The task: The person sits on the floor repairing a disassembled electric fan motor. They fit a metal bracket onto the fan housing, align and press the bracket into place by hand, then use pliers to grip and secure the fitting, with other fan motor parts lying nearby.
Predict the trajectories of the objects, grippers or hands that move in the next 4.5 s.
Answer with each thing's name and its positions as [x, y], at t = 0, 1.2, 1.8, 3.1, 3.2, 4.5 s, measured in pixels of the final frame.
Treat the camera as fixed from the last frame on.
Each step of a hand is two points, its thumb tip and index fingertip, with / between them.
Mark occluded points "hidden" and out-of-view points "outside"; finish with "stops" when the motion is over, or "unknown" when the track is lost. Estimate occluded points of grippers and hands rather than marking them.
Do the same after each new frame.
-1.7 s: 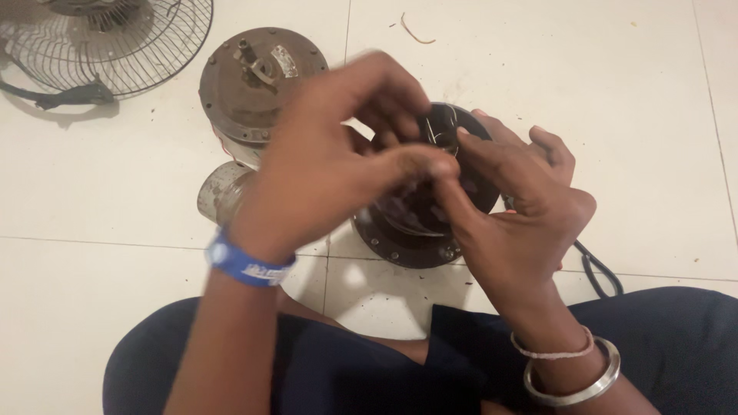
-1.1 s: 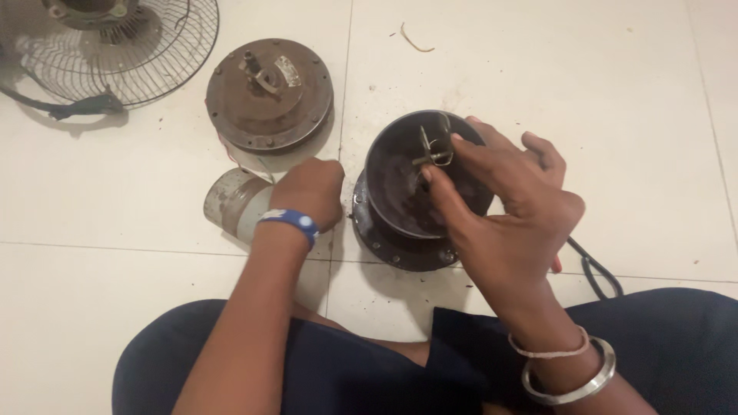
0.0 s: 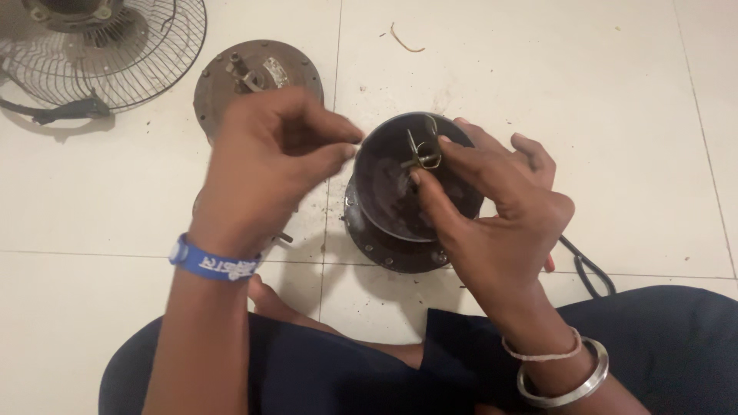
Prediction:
left hand: [344, 153]/[344, 139] [394, 170]/[403, 148] [404, 167]/[406, 155] [401, 167]/[402, 154] [399, 169]/[399, 154] [400, 166]/[400, 160]

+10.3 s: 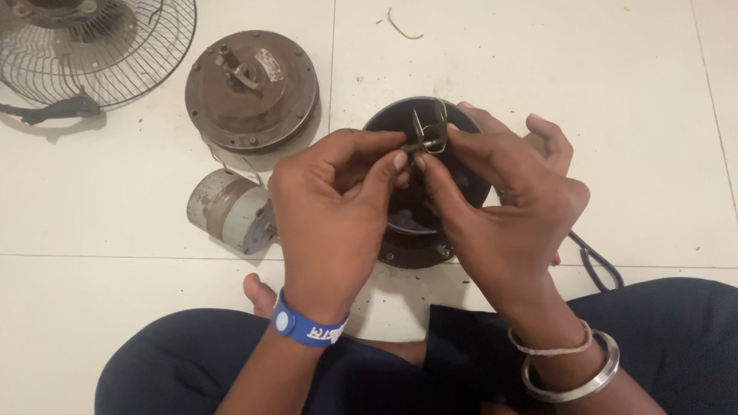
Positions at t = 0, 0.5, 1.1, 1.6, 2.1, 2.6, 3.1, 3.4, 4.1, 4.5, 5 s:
black fan motor housing with cup canopy: [417, 190] [420, 190] [424, 190] [430, 189] [430, 188] [432, 187] [429, 188] [434, 186] [436, 186] [435, 187] [428, 187]
metal U-shaped bracket with bolt: [431, 130] [433, 129] [435, 128] [441, 127] [441, 125] [443, 123] [440, 125] [446, 122] [449, 123] [449, 123] [443, 125]
left hand: [399, 155]/[404, 137] [399, 154]/[405, 141] [405, 159]/[407, 141] [410, 159]/[402, 127] [410, 151]/[400, 122] [409, 155]/[408, 112] [407, 151]/[402, 116] [414, 149]/[417, 111] [412, 157]/[405, 147] [423, 165]/[412, 147] [385, 144]/[394, 133]
right hand: [430, 159]/[447, 136] [430, 157]/[450, 134] [432, 157]/[452, 136] [436, 155]/[455, 134] [436, 152]/[457, 133] [439, 149]/[458, 137] [436, 152]/[458, 138] [441, 153]/[459, 129] [443, 143]/[461, 128] [442, 148]/[462, 134] [440, 153]/[460, 141]

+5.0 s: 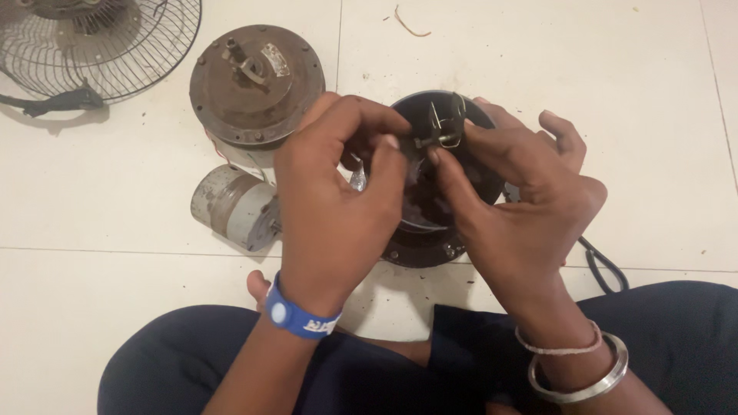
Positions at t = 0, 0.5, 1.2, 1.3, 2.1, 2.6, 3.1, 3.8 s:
left hand: [387, 142]/[397, 131] [359, 166]/[395, 131] [370, 170]/[411, 146] [363, 164]/[408, 125] [386, 153]/[420, 130] [421, 156]/[412, 153] [422, 163]/[414, 146] [423, 154]/[419, 139]
right hand: [442, 152]/[462, 140] [442, 153]/[462, 137] [448, 150]/[465, 134] [445, 149]/[461, 134] [447, 155]/[461, 142] [441, 155]/[453, 140] [452, 162]/[482, 104] [448, 161]/[476, 120]

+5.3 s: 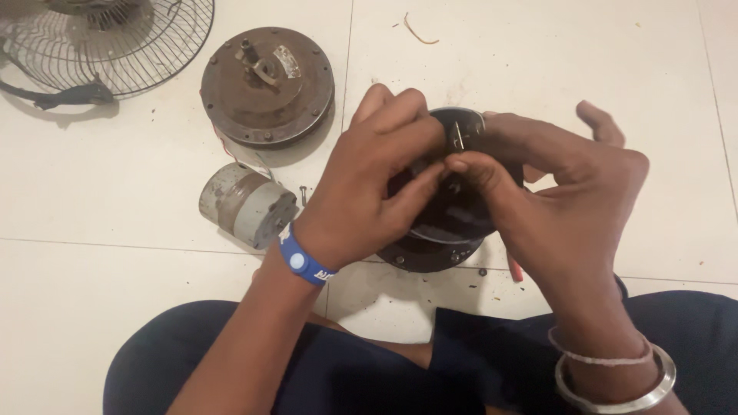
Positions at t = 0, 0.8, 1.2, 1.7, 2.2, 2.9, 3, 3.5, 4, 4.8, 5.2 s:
black fan motor housing with cup canopy: [447, 196] [456, 198] [457, 199] [446, 195] [447, 192] [441, 194] [440, 193] [437, 197] [432, 195] [432, 196] [438, 196]
metal U-shaped bracket with bolt: [466, 135] [486, 139] [485, 140] [464, 142] [462, 139] [458, 142] [459, 143] [454, 147] [445, 144] [453, 147] [461, 147]
left hand: [441, 174]/[428, 154] [461, 181]/[449, 165] [452, 181]/[446, 166] [441, 176]/[430, 151] [439, 172]/[433, 154] [439, 175]/[427, 173] [443, 176]/[423, 174] [439, 179]/[440, 161] [427, 172]/[419, 171] [427, 177]/[410, 181] [438, 180]/[428, 174]
right hand: [449, 155]/[477, 129] [452, 158]/[464, 129] [450, 156]/[455, 130] [458, 174]/[449, 114] [469, 176]/[474, 137] [453, 161]/[458, 150] [452, 160]/[457, 149] [456, 159]/[454, 161] [446, 156]/[448, 158] [449, 155]/[449, 155] [457, 152]/[459, 150]

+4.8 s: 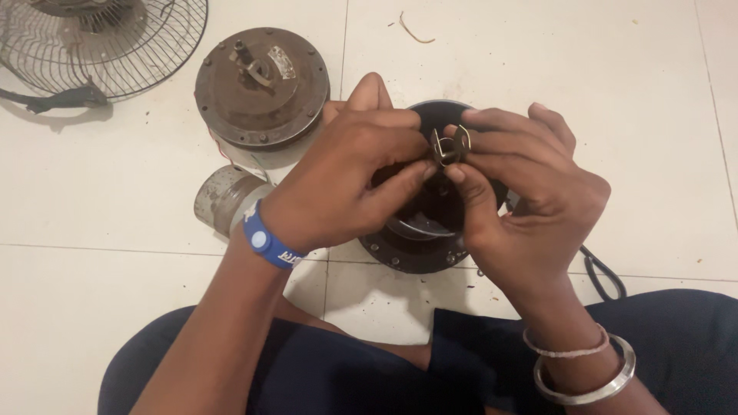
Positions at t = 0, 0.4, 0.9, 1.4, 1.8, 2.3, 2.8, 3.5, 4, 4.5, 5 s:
black fan motor housing with cup canopy: [430, 195] [436, 195] [434, 194] [442, 193] [447, 188] [447, 187] [439, 187] [434, 180] [434, 175] [435, 173] [436, 182]
metal U-shaped bracket with bolt: [451, 145] [459, 146] [450, 143] [460, 148] [461, 147] [469, 145] [475, 152] [474, 145] [470, 128] [470, 120] [478, 142]
red-handled pliers: [511, 206] [511, 206] [511, 206] [511, 206] [511, 206] [511, 206] [521, 218] [515, 205] [515, 226] [564, 177] [550, 242]
left hand: [425, 176]/[408, 180] [436, 179]/[426, 174] [431, 177]/[421, 164] [449, 185]/[458, 131] [454, 176]/[450, 141] [482, 182]/[437, 136] [451, 168]/[472, 134] [447, 160]/[480, 138] [444, 141]/[476, 122] [444, 135]/[471, 109] [439, 152]/[480, 132]
right hand: [446, 153]/[446, 153] [455, 151]/[456, 149] [450, 153]/[448, 150] [462, 178]/[466, 145] [514, 161]/[508, 124] [526, 200]/[536, 165] [497, 259]/[539, 211] [507, 218]/[534, 199] [504, 228]/[505, 213] [582, 248]/[538, 176] [633, 299]/[537, 262]

